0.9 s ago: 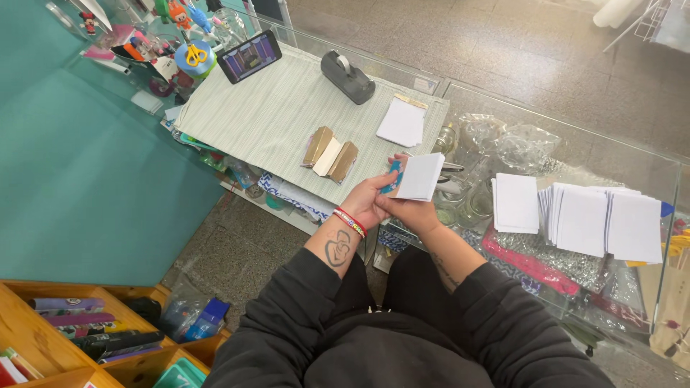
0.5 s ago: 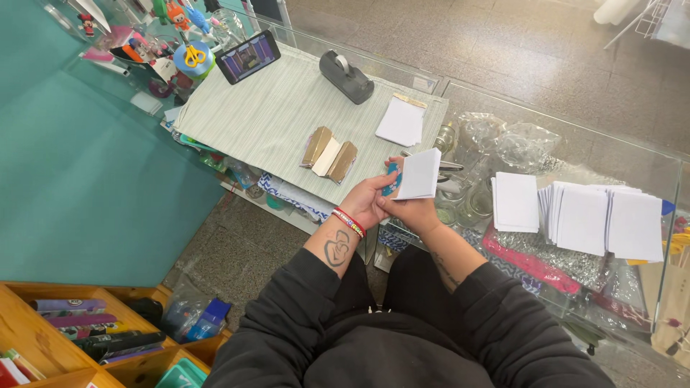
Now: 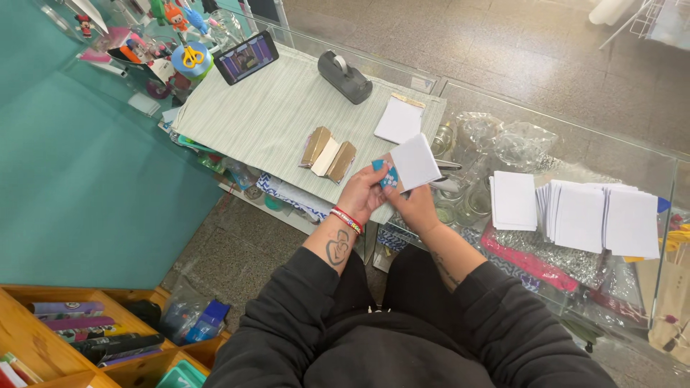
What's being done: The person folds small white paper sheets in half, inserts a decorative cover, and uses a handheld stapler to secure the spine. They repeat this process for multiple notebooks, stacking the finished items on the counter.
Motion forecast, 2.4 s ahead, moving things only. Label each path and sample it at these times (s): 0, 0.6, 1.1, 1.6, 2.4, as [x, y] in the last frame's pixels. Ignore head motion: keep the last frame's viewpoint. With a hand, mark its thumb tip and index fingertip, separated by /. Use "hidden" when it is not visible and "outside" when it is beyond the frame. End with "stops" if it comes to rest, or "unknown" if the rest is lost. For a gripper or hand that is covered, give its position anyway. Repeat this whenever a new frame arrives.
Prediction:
small white notebook with blue patterned cover: [408, 165] [391, 162] [373, 150] [363, 145] [362, 146]
black handheld stapler: [446, 171] [446, 171] [418, 171] [406, 178] [394, 177]
left hand: [389, 164]/[389, 168] [389, 184]/[387, 182] [381, 174]/[380, 170] [374, 166]/[374, 165] [373, 169]/[375, 167]
right hand: [379, 188]/[389, 171] [403, 174]/[409, 189] [405, 184]/[428, 154] [402, 190]/[417, 171] [388, 187]/[406, 188]

